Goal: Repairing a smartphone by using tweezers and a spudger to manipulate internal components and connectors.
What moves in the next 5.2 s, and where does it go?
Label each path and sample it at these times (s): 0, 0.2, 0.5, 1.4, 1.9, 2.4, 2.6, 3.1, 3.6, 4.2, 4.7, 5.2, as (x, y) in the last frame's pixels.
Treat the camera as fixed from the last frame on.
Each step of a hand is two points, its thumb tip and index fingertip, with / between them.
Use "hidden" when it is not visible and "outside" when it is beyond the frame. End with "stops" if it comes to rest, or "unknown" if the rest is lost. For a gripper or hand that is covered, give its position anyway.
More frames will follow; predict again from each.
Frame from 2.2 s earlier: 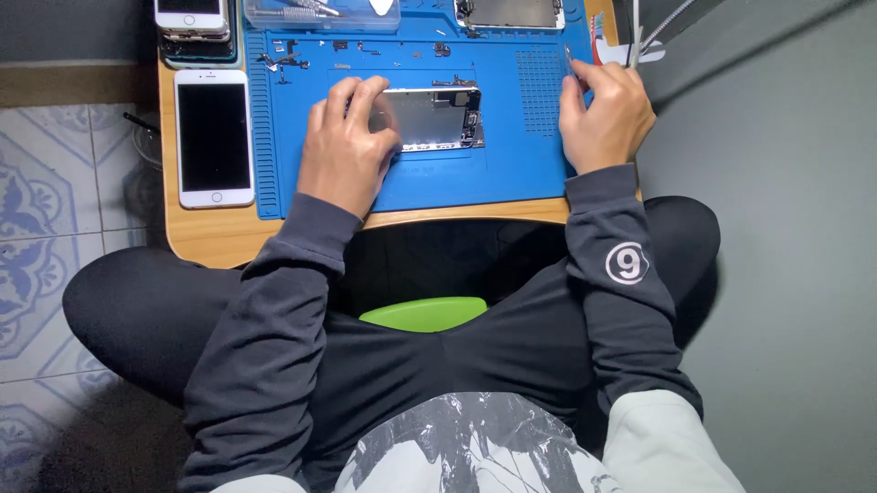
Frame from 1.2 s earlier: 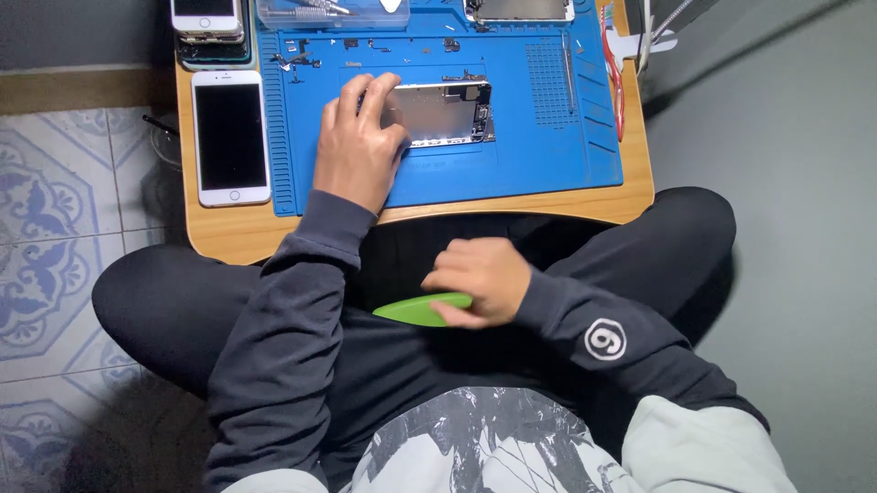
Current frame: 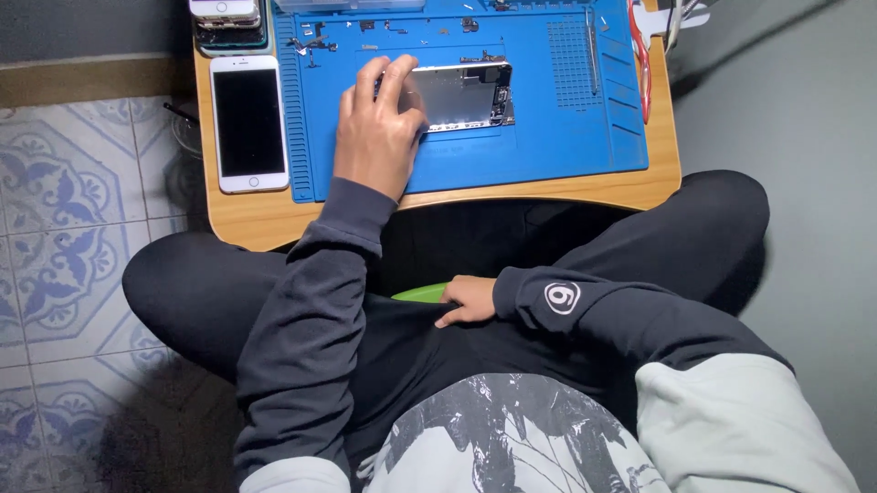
blue-handled screwdriver: hidden hidden hidden hidden hidden hidden hidden outside outside outside (516, 98) (479, 113)
left hand: (412, 120)/(415, 123) (412, 125)/(416, 126) (413, 123)/(417, 126) (414, 130)/(418, 132) (413, 128)/(417, 131) (414, 127)/(420, 129) (415, 126)/(421, 128) (419, 125)/(420, 116) (414, 127)/(417, 127) (420, 125)/(415, 128) (431, 125)/(425, 126) (433, 126)/(429, 129)
right hand: (442, 323)/(454, 317) (454, 304)/(454, 310) (457, 328)/(464, 325) (442, 312)/(451, 314) (446, 325)/(451, 325) (442, 310)/(452, 314) (442, 308)/(452, 310) (425, 285)/(434, 281) outside outside (510, 102)/(526, 95) (469, 118)/(475, 97)

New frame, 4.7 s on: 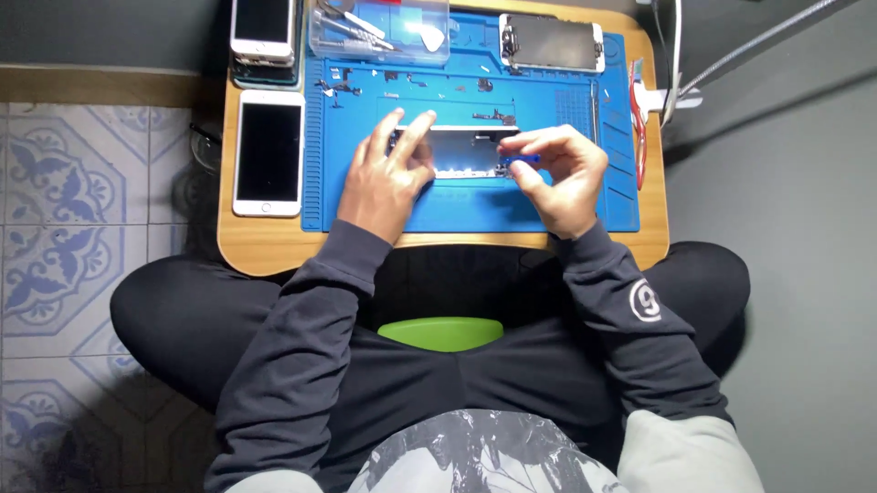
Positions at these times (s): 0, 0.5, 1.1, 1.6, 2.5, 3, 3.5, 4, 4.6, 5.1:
blue-handled screwdriver: (515, 159) (479, 168) (476, 161) (463, 149) (459, 150) (457, 150) (452, 149) (442, 143) stops
right hand: (509, 161)/(524, 156) (469, 171)/(477, 153) (471, 171)/(485, 141) (457, 161)/(480, 136) (452, 161)/(473, 134) (451, 162)/(472, 135) (448, 159)/(463, 132) (447, 129)/(451, 128) (441, 130)/(447, 128) (442, 139)/(445, 128)

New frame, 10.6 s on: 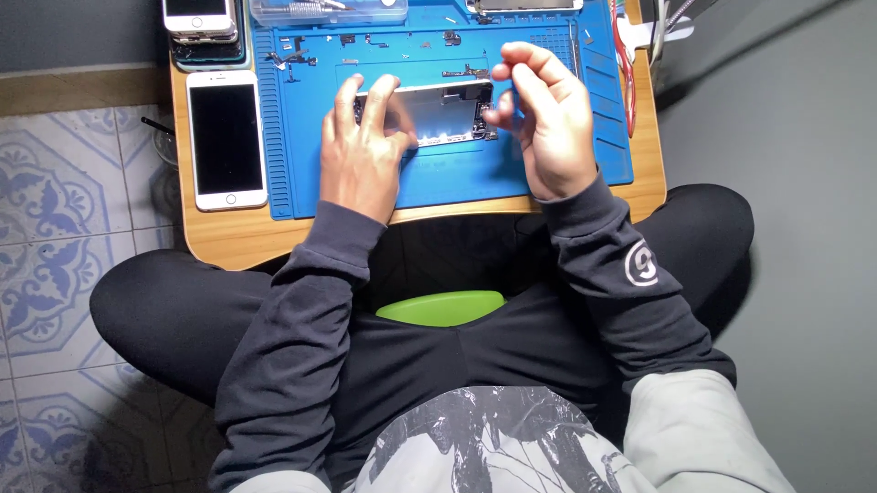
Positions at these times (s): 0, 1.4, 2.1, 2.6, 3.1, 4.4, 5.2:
silver phone back housing: (425, 115) (428, 117) (423, 100) (438, 88) (424, 118) (408, 134) (404, 123)
blue-handled screwdriver: (518, 104) hidden hidden hidden (503, 131) (591, 69) outside
left hand: (400, 141)/(403, 145) (378, 136)/(384, 84) (404, 119)/(348, 40) (438, 131)/(434, 142) (392, 100)/(393, 102) (377, 107)/(390, 103) (391, 155)/(385, 140)
right hand: (519, 70)/(504, 49) (438, 153)/(432, 142) (435, 133)/(444, 135) (429, 129)/(439, 134) (455, 118)/(466, 80) (556, 51)/(537, 48) outside

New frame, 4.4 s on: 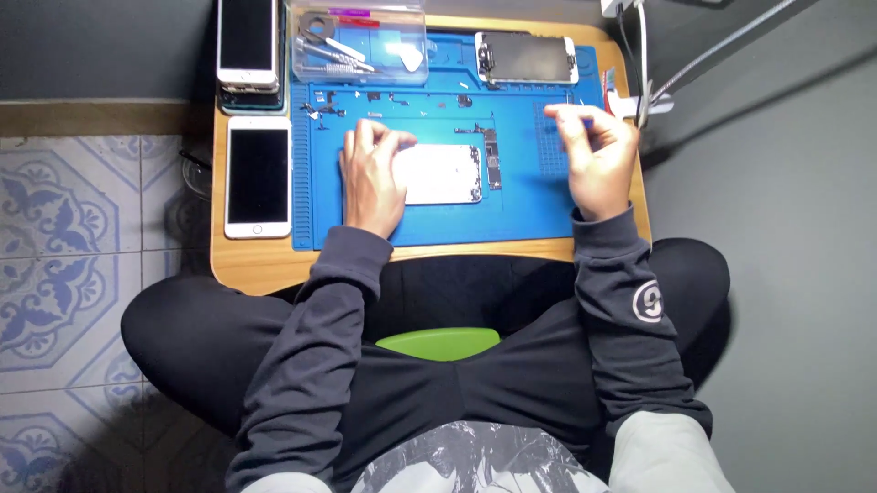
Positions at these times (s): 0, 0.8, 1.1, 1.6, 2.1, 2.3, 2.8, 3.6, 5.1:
silver phone back housing: (425, 174) (422, 164) (417, 163) (422, 159) (434, 158) (436, 162) (435, 155) (432, 160) (429, 160)
metal tweezers: (573, 122) (573, 122) (573, 122) (573, 122) (573, 122) (572, 126) (575, 89) (498, 86) (476, 158)
blue-handled screwdriver: (586, 127) (402, 42) (361, 20) (360, 29) stops
left hand: (400, 150)/(411, 147) (409, 192)/(404, 178) (402, 188)/(401, 183) (401, 185)/(400, 183) (411, 184)/(408, 176) (413, 184)/(411, 180) (410, 179)/(414, 176) (409, 184)/(408, 180) (435, 162)/(436, 151)
right hand: (558, 112)/(541, 109) (402, 53)/(401, 38) (364, 32)/(361, 22) (407, 29)/(404, 19) (576, 104)/(587, 107) (575, 116)/(587, 118) (580, 87)/(579, 94) (503, 85)/(503, 78) (481, 157)/(476, 154)

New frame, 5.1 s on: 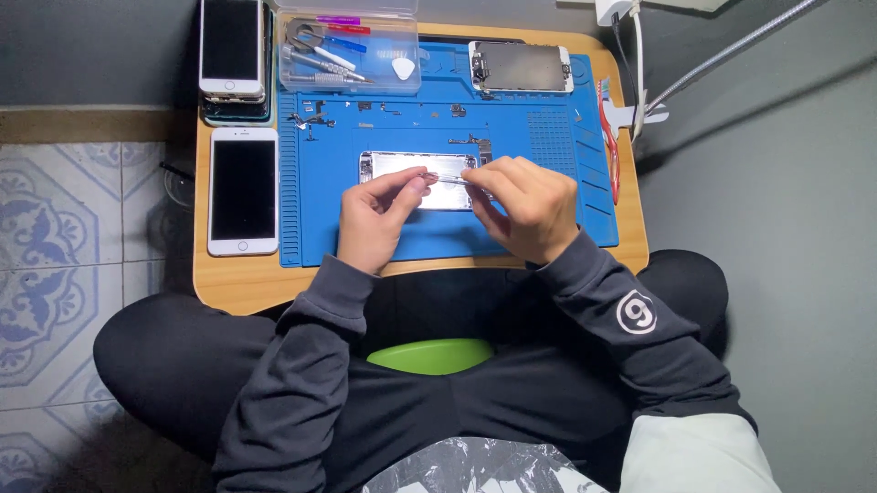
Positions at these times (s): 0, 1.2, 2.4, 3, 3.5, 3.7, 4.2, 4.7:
silver phone back housing: (418, 181) (418, 181) (425, 174) (426, 172) stops
metal tweezers: (469, 181) (476, 174) (458, 201) (455, 201) (453, 202) (455, 200) (464, 194) (456, 190)
left hand: (426, 183)/(427, 169) (422, 187)/(424, 164) (399, 202)/(390, 196) (392, 199)/(395, 196) (393, 199)/(396, 194) (391, 199)/(393, 196) (397, 183)/(400, 188) (403, 183)/(405, 191)
right hand: (474, 180)/(469, 178) (484, 173)/(476, 173) (469, 204)/(463, 200) (457, 204)/(452, 201) (455, 205)/(452, 202) (456, 204)/(456, 200) (463, 195)/(460, 190) (454, 192)/(453, 192)

